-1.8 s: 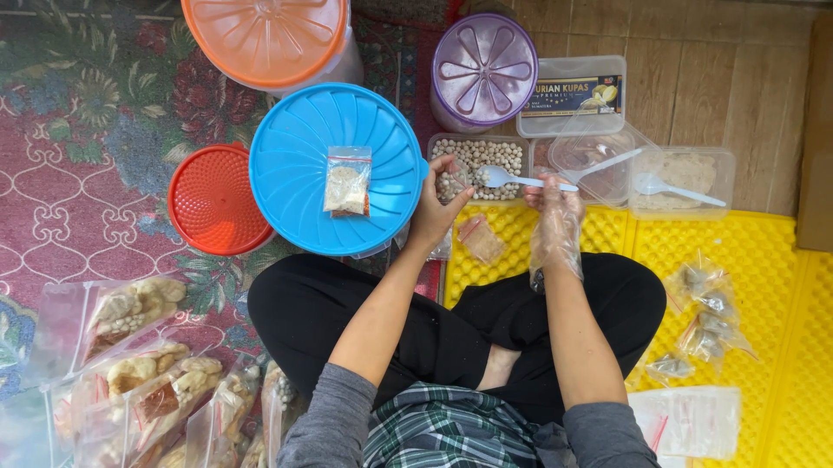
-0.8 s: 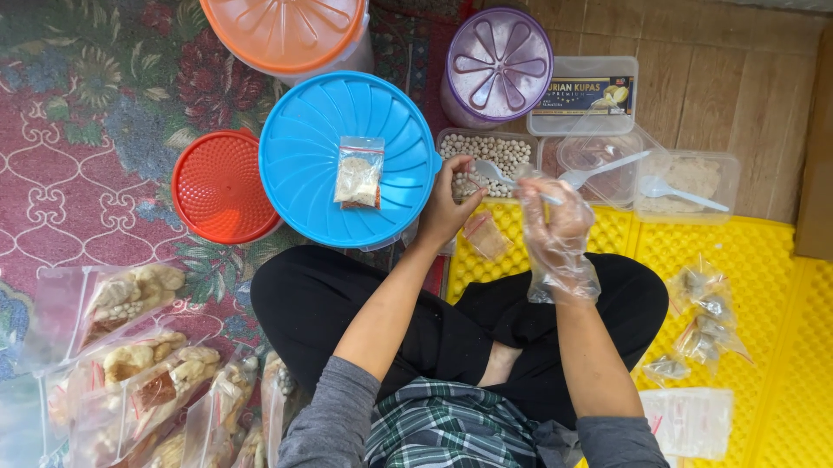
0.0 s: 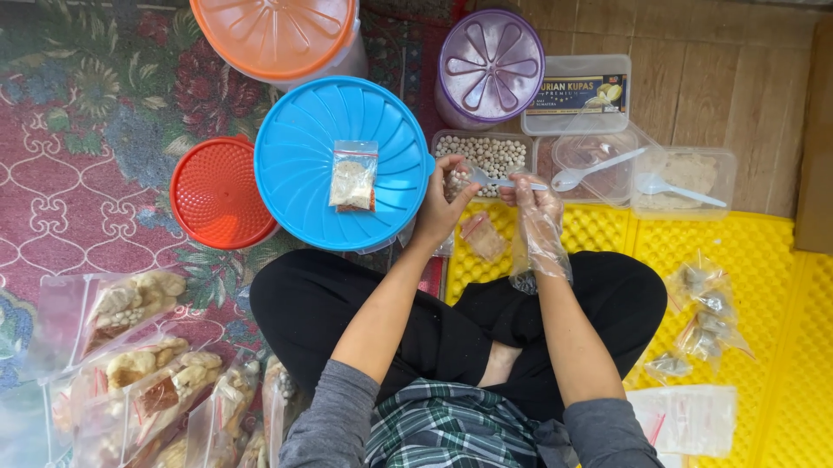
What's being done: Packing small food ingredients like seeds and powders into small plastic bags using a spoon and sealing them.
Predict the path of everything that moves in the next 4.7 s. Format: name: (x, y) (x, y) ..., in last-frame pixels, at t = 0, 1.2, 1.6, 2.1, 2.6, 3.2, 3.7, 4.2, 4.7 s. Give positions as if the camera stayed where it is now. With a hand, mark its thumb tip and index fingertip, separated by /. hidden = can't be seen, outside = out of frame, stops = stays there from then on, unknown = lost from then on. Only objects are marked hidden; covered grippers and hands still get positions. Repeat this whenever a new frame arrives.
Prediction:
small zip bag of white round seeds: (457, 182) (462, 182) (465, 185) (482, 203) (489, 293) (486, 327) (483, 335) (482, 325) (472, 346)
left hand: (480, 183)/(462, 157) (483, 189)/(464, 155) (487, 193)/(468, 163) (498, 231)/(484, 182) (506, 349)/(504, 317) (503, 410)/(495, 380) (494, 401)/(493, 391) (500, 390)/(492, 370) (478, 376)/(473, 364)
right hand: (522, 179)/(513, 175) (533, 177)/(526, 176) (539, 185)/(532, 174) (524, 228)/(532, 209) (508, 347)/(517, 341) (514, 410)/(519, 410) (504, 425)/(512, 420) (506, 398)/(511, 398) (484, 391)/(498, 393)

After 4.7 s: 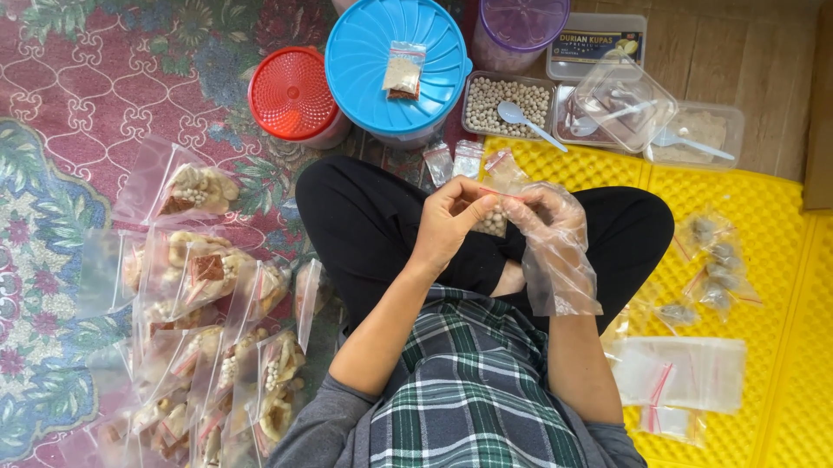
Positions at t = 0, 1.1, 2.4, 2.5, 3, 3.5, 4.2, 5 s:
small zip bag of white round seeds: (491, 218) (496, 217) (401, 71) stops
clear rectangular container lid: (626, 104) (626, 104) (641, 112) (643, 108) (642, 113) (514, 102) (509, 108) (509, 108)
left hand: (497, 198)/(493, 192) (499, 203)/(495, 204) (407, 29)/(385, 11) (411, 40)/(399, 31) (477, 160)/(481, 159) (454, 160)/(453, 164) stops
right hand: (502, 197)/(513, 202) (502, 203)/(510, 206) (655, 129)/(678, 136) (650, 128)/(676, 129) (680, 122)/(681, 136) (558, 111)/(561, 109) (764, 239)/(774, 236) (664, 388)/(681, 394)

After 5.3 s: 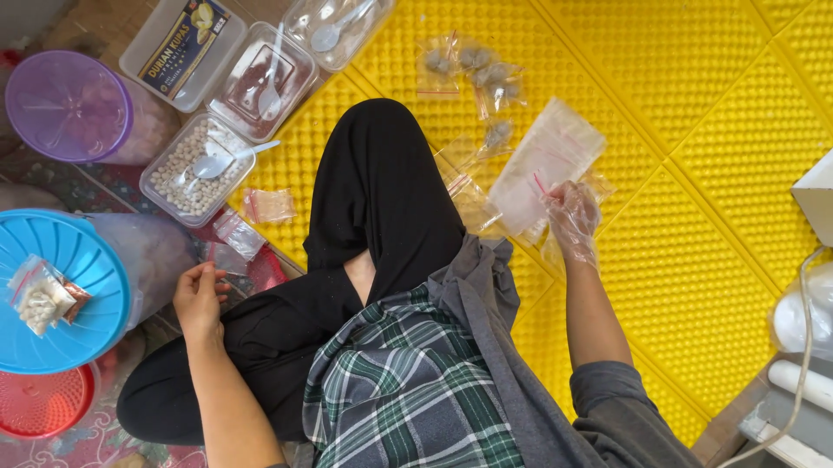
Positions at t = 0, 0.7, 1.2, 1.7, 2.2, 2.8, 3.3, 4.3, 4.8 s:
small clear zip bag with red seal: (557, 208) (555, 203) (554, 199) (551, 188) (345, 155) (208, 329) (206, 338) (220, 331) (244, 322)
left hand: (208, 268)/(209, 265) (209, 267)/(209, 264) (209, 267)/(210, 264) (208, 266)/(210, 264) (263, 261)/(237, 244) (214, 325)/(203, 309) (226, 328)/(202, 312) (224, 346)/(215, 363) (250, 322)/(240, 338)
right hand: (547, 199)/(554, 198) (545, 196)/(549, 184) (553, 199)/(556, 199) (584, 174)/(597, 163) (343, 178)/(361, 154) (190, 343)/(172, 342) (188, 349)/(170, 347) (227, 300)/(239, 304) (234, 324)/(241, 321)

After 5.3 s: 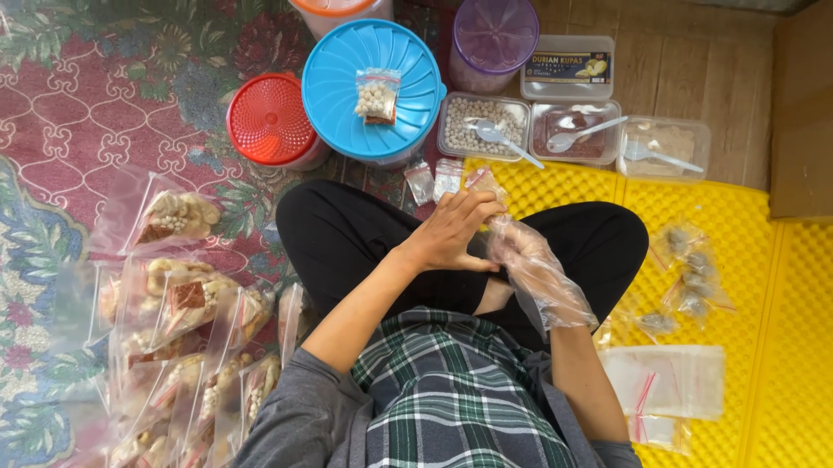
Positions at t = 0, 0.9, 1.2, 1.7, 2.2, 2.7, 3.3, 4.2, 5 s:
small clear zip bag with red seal: (492, 237) (451, 139) (449, 135) (451, 134) (457, 147) (459, 145) (459, 148) (459, 148) (461, 142)
round purple lid: (496, 31) (496, 31) (495, 23) outside (575, 63) stops
left hand: (497, 271)/(505, 209) (474, 147)/(462, 121) (473, 140)/(462, 118) (472, 140)/(464, 122) (479, 154)/(466, 134) (478, 150)/(467, 130) (479, 153)/(468, 133) (472, 153)/(462, 128) (476, 156)/(466, 122)
right hand: (490, 249)/(488, 251) (471, 88)/(476, 93) (471, 65)/(482, 56) outside (518, 38)/(517, 30) (466, 38)/(465, 37) (465, 50)/(469, 43) (460, 133)/(467, 121) (455, 140)/(457, 136)

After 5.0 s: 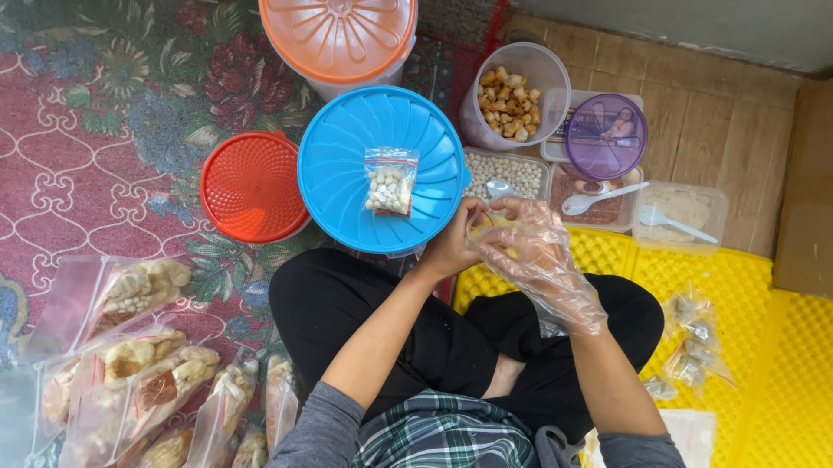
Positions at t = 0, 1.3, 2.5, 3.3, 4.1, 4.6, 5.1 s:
small clear zip bag with red seal: (482, 231) (478, 225) (480, 232) (484, 241) (482, 234) (482, 237) (490, 276)
round purple lid: (605, 137) (605, 137) (605, 137) (606, 136) (523, 93) (524, 90) (521, 100)
left hand: (497, 249)/(488, 210) (499, 237)/(483, 200) (502, 243)/(487, 207) (496, 249)/(489, 216) (494, 249)/(487, 214) (498, 250)/(489, 217) (503, 275)/(490, 244)
right hand: (482, 249)/(483, 242) (503, 97)/(502, 86) (500, 221)/(502, 206) (572, 176)/(586, 165) (507, 145)/(510, 132) (506, 142)/(505, 117) (485, 305)/(496, 275)

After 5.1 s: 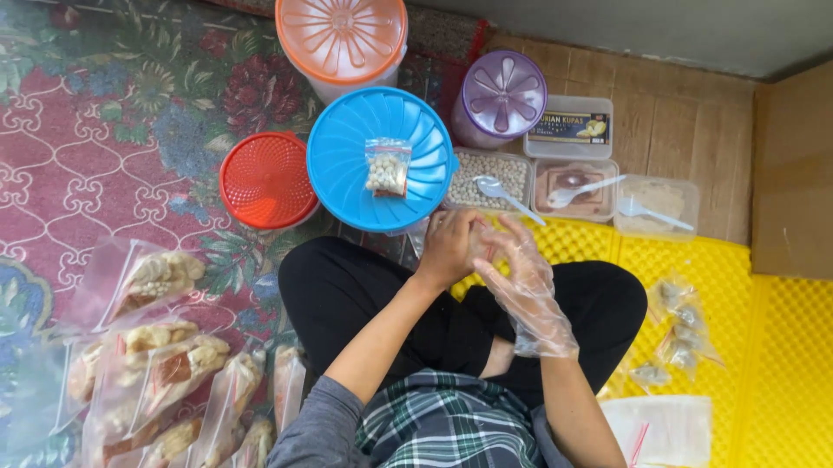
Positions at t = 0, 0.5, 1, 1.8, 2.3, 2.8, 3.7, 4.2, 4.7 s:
small clear zip bag with red seal: (480, 242) (502, 321) (510, 352) (502, 333) (502, 337) (500, 337) (504, 340) (506, 344) (506, 308)
left hand: (493, 247)/(480, 217) (497, 329)/(496, 316) (517, 358)/(512, 341) (505, 325)/(508, 316) (510, 327)/(507, 321) (505, 329)/(503, 325) (506, 334)/(503, 332) (495, 333)/(508, 337) (498, 329)/(489, 318)
right hand: (476, 262)/(484, 236) (532, 306)/(535, 314) (537, 350)/(545, 353) (517, 323)/(525, 321) (513, 329)/(522, 327) (515, 330)/(521, 324) (515, 333)/(527, 336) (516, 337)/(527, 342) (506, 325)/(513, 312)

